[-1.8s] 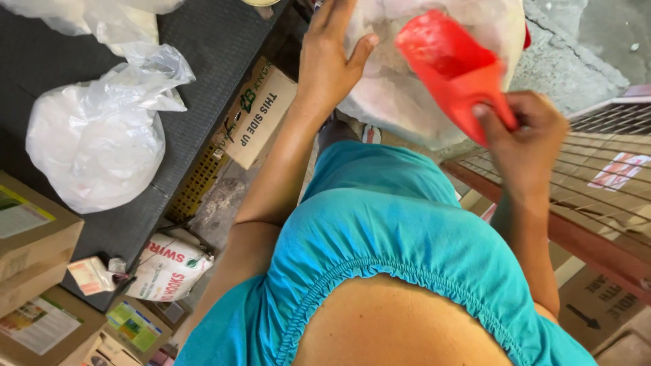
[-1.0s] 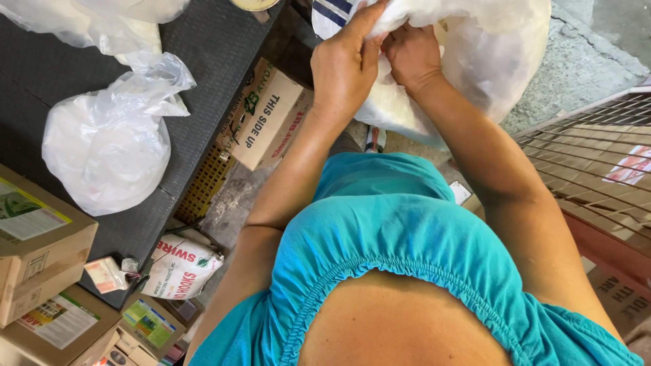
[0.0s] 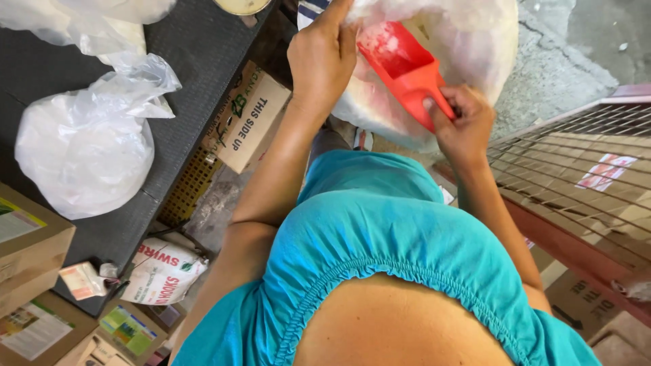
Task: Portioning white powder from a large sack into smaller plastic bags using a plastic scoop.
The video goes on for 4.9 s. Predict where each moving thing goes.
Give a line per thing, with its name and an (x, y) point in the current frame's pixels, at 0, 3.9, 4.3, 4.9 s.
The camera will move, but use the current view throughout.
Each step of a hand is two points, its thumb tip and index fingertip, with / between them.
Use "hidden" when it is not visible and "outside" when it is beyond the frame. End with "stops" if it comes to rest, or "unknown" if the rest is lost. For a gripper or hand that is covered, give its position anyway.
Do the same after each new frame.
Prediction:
red plastic scoop: (409, 73) hidden hidden outside
large plastic-lined sack of white powder: (432, 61) (384, 62) stops

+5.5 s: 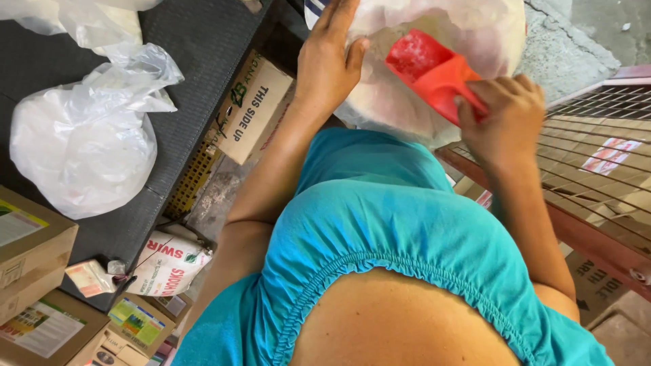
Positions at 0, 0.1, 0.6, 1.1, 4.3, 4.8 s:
red plastic scoop: (437, 77) (423, 73) (424, 70) (425, 66) hidden hidden
large plastic-lined sack of white powder: (432, 56) (433, 59) (483, 58) (458, 56) (396, 60) (396, 60)
left hand: (367, 43)/outside (367, 40)/outside (422, 48)/(449, 4) (385, 23)/outside unknown
right hand: (470, 102)/(471, 91) (452, 95)/(448, 83) (421, 43)/(436, 18) (446, 91)/(449, 87) unknown

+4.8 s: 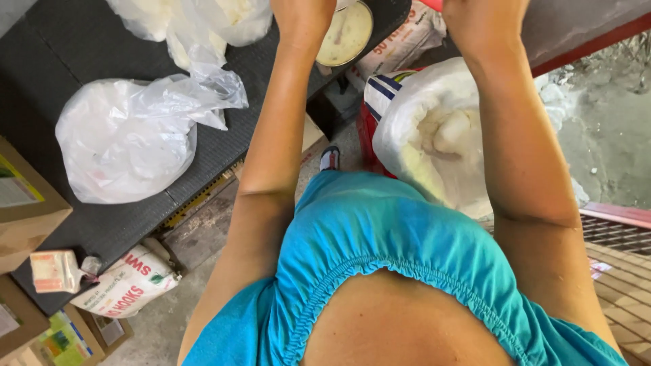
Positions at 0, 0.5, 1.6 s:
red plastic scoop: hidden (498, 93) (463, 140)

